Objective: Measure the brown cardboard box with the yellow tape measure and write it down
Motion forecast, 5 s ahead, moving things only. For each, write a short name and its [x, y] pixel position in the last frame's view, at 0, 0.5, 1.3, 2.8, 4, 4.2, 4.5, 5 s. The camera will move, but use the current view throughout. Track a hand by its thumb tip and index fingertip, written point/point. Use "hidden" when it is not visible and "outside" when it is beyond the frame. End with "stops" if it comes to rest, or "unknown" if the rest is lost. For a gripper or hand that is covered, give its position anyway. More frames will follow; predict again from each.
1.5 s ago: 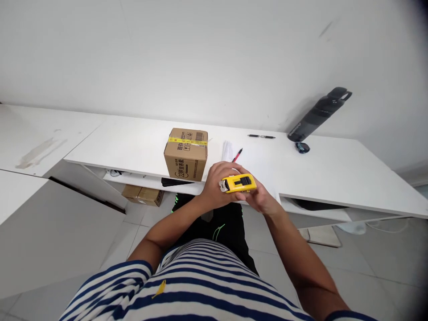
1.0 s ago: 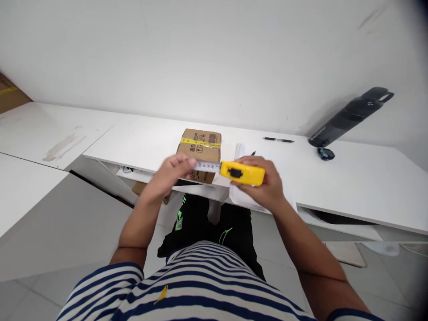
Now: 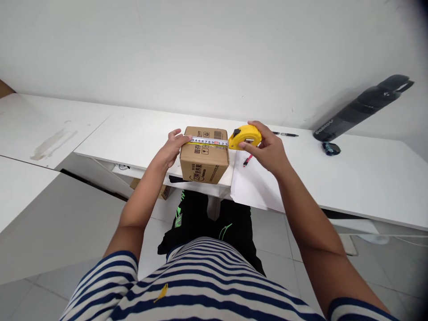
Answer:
brown cardboard box: [205, 154] [205, 154] [205, 154] [205, 154] [174, 146] [189, 154] [193, 151] [193, 151]
yellow tape measure: [245, 137] [245, 139] [210, 173] [220, 167] [246, 176] [234, 167] [206, 172] [235, 139]
left hand: [192, 137]/[182, 132] [190, 135]/[181, 137] [210, 117]/[205, 119] [225, 113]/[210, 120] [164, 156]/[155, 145] [174, 168]/[159, 153] [175, 160]/[176, 159] [164, 134]/[157, 143]
right hand: [240, 146]/[246, 124] [240, 148]/[245, 127] [191, 176]/[204, 157] [209, 169]/[224, 146] [236, 185]/[261, 167] [226, 176]/[244, 152] [208, 183]/[212, 159] [233, 151]/[241, 128]

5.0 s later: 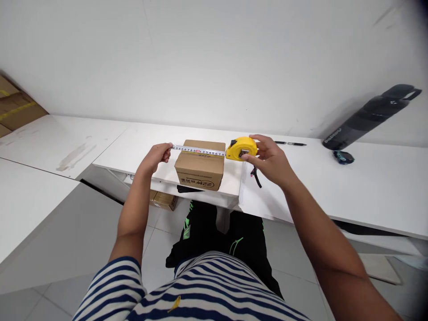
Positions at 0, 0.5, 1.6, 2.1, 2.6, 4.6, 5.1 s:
yellow tape measure: [241, 149] [239, 151] [243, 202] [239, 207] stops
red pen: [261, 164] [261, 164] [261, 164] [275, 161] [272, 159] [274, 158] [277, 159]
left hand: [175, 145]/[168, 154] [189, 146]/[189, 154] [257, 211]/[240, 178] [252, 211]/[242, 182] [251, 215]/[242, 184] stops
right hand: [240, 160]/[247, 138] [240, 158]/[241, 138] [262, 171]/[253, 162] [262, 150]/[261, 154] [253, 156]/[259, 166] [258, 158]/[261, 166] [260, 155]/[260, 164]

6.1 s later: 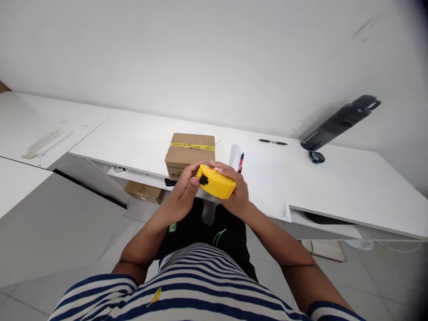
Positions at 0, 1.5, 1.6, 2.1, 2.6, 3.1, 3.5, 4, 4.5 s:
yellow tape measure: [216, 182] [246, 145] [245, 144] [237, 144] [233, 143] stops
left hand: [199, 181]/[203, 167] [161, 142]/[154, 143] [161, 142]/[154, 143] [169, 142]/[162, 142] [173, 143]/[168, 140] [181, 143]/[174, 139] [178, 143]/[170, 140] [177, 143]/[170, 146] [178, 143]/[172, 150]
right hand: [207, 188]/[215, 170] [242, 153]/[251, 134] [240, 153]/[249, 134] [233, 154]/[239, 134] [228, 152]/[234, 133] stops

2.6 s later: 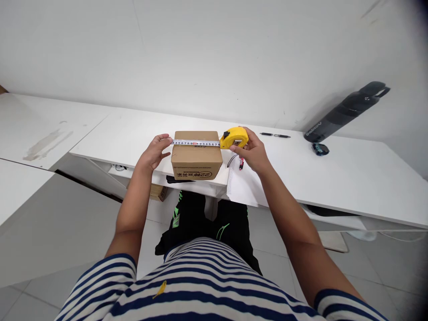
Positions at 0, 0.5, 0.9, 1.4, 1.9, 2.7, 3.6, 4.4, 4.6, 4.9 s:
brown cardboard box: [197, 155] [197, 155] [197, 155] [197, 155] [197, 155] [197, 155] [197, 155] [197, 155] [197, 155] [187, 152]
yellow tape measure: [235, 138] [234, 138] [233, 138] [234, 138] [234, 138] [192, 162] [194, 171] [194, 170] [194, 170] [223, 149]
left hand: [174, 140]/[168, 137] [182, 139]/[175, 136] [178, 139]/[170, 137] [177, 139]/[170, 143] [178, 139]/[172, 147] [204, 121]/[194, 124] [198, 130]/[191, 136] [198, 129]/[189, 136] [197, 129]/[189, 136] [180, 121]/[175, 139]
right hand: [230, 148]/[236, 127] [230, 148]/[235, 128] [229, 148]/[234, 129] [229, 148]/[234, 129] [229, 148]/[236, 131] [178, 165]/[189, 150] [178, 176]/[190, 160] [178, 176]/[190, 157] [182, 174]/[190, 157] [218, 151]/[228, 132]

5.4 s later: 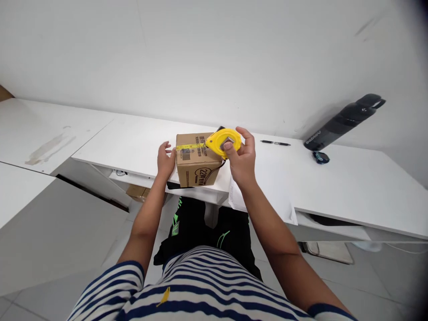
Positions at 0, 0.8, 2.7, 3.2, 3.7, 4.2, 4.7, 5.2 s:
yellow tape measure: [224, 143] [240, 138] [230, 137] stops
red pen: [246, 166] [246, 166] [246, 166] [258, 161] [262, 161] stops
left hand: [173, 148]/[171, 147] [173, 143]/[166, 153] [181, 144]/[181, 149] stops
right hand: [225, 144]/[235, 129] [240, 141]/[238, 124] [263, 158]/[253, 156] [248, 154]/[248, 157] [246, 156]/[250, 166] [249, 158]/[253, 167] [248, 159]/[253, 167] [250, 156]/[252, 166]

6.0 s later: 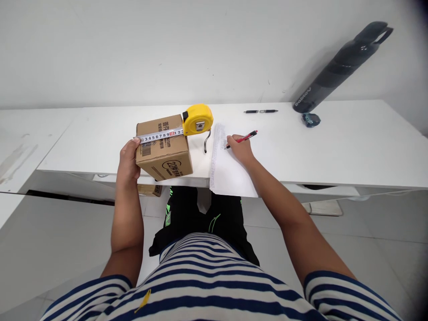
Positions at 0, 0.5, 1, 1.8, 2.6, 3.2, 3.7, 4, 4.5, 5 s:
brown cardboard box: [164, 148] [164, 148] [164, 148] [164, 148] [164, 148] [164, 148] [164, 148] [164, 148] [148, 152] [180, 168]
yellow tape measure: [198, 119] [199, 119] [199, 122] [199, 126] [197, 127] [149, 182] [159, 168] [161, 168] [210, 140] [159, 136]
red pen: [243, 138] [244, 138] [231, 145] [210, 157] stops
left hand: [138, 138]/[140, 145] [138, 138]/[140, 146] [140, 140]/[139, 149] [141, 143]/[139, 154] [140, 143]/[138, 155] [155, 108]/[150, 116] [161, 125]/[155, 132] [154, 117]/[153, 122] [146, 172]/[129, 141] [157, 159]/[146, 141]
right hand: [227, 138]/[231, 147] [229, 138]/[234, 147] [229, 138]/[228, 136] [198, 138]/[199, 115] [194, 141]/[198, 117] [149, 184]/[134, 163] [143, 178]/[147, 149] [150, 177]/[150, 149] [203, 145]/[219, 127] [157, 140]/[150, 121]

